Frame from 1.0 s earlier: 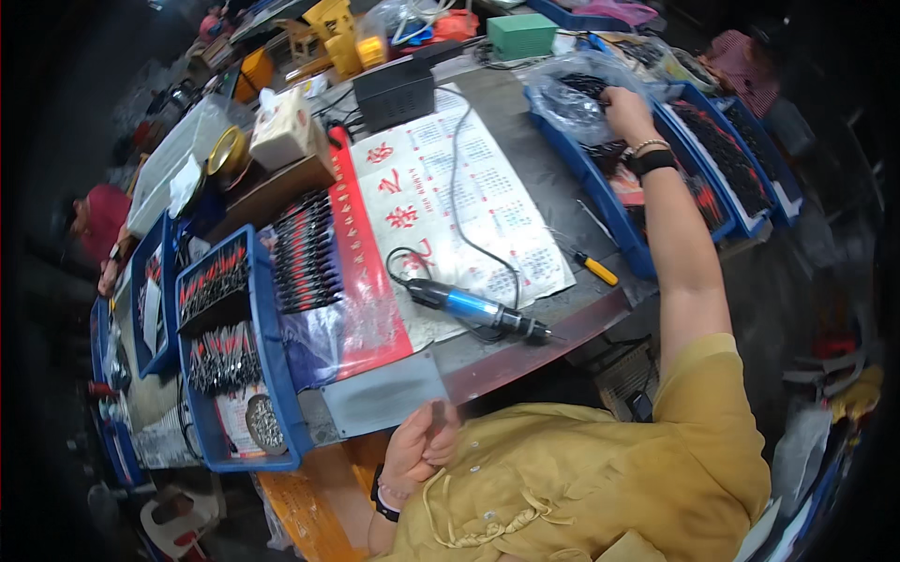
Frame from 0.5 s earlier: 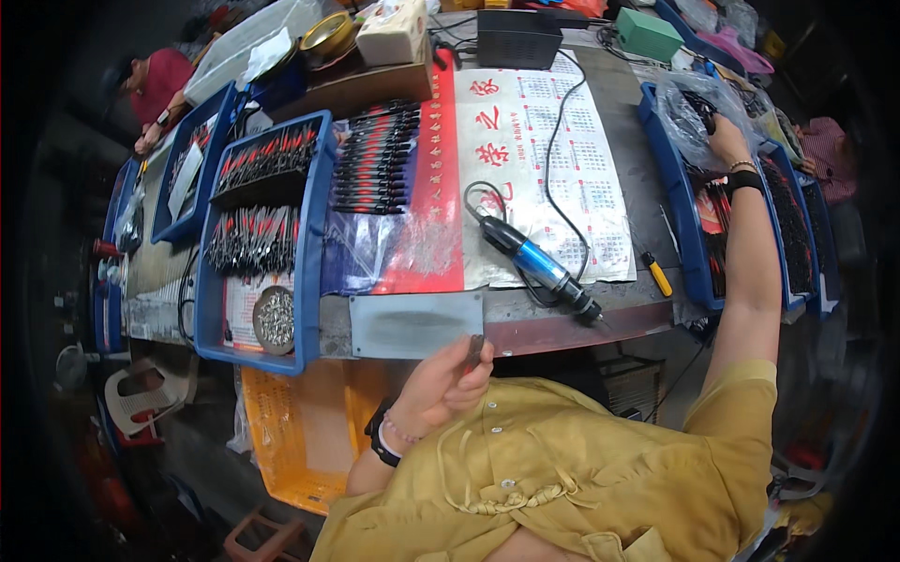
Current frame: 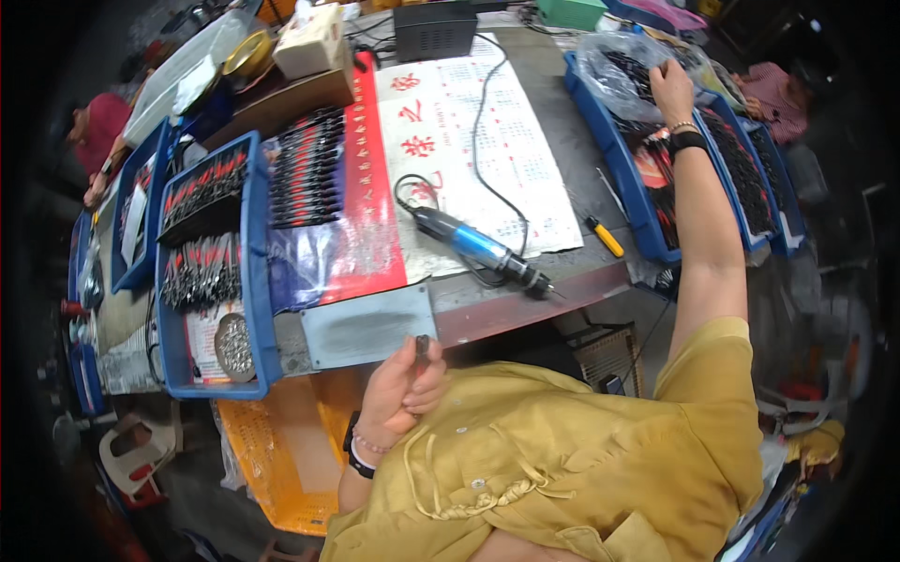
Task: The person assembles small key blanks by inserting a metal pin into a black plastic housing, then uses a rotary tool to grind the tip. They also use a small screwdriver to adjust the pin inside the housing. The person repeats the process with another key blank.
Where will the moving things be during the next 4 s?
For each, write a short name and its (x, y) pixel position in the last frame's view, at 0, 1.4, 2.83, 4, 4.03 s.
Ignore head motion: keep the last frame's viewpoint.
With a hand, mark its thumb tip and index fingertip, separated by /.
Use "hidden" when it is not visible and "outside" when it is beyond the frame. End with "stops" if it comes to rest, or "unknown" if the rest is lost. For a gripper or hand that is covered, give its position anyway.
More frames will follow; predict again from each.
slim dark key blank with red stripe: (420, 354) (462, 358) (457, 391) (468, 356) (468, 356)
small black plastic housing: (662, 69) (501, 344) stops
left hand: (407, 336)/(433, 355) (458, 366)/(478, 367) (459, 362)/(477, 375) (461, 374)/(453, 357) (462, 374)/(453, 357)
right hand: (656, 70)/(659, 71) (470, 358)/(470, 354) (476, 357)/(470, 357) (475, 358)/(464, 349) (474, 359)/(463, 350)

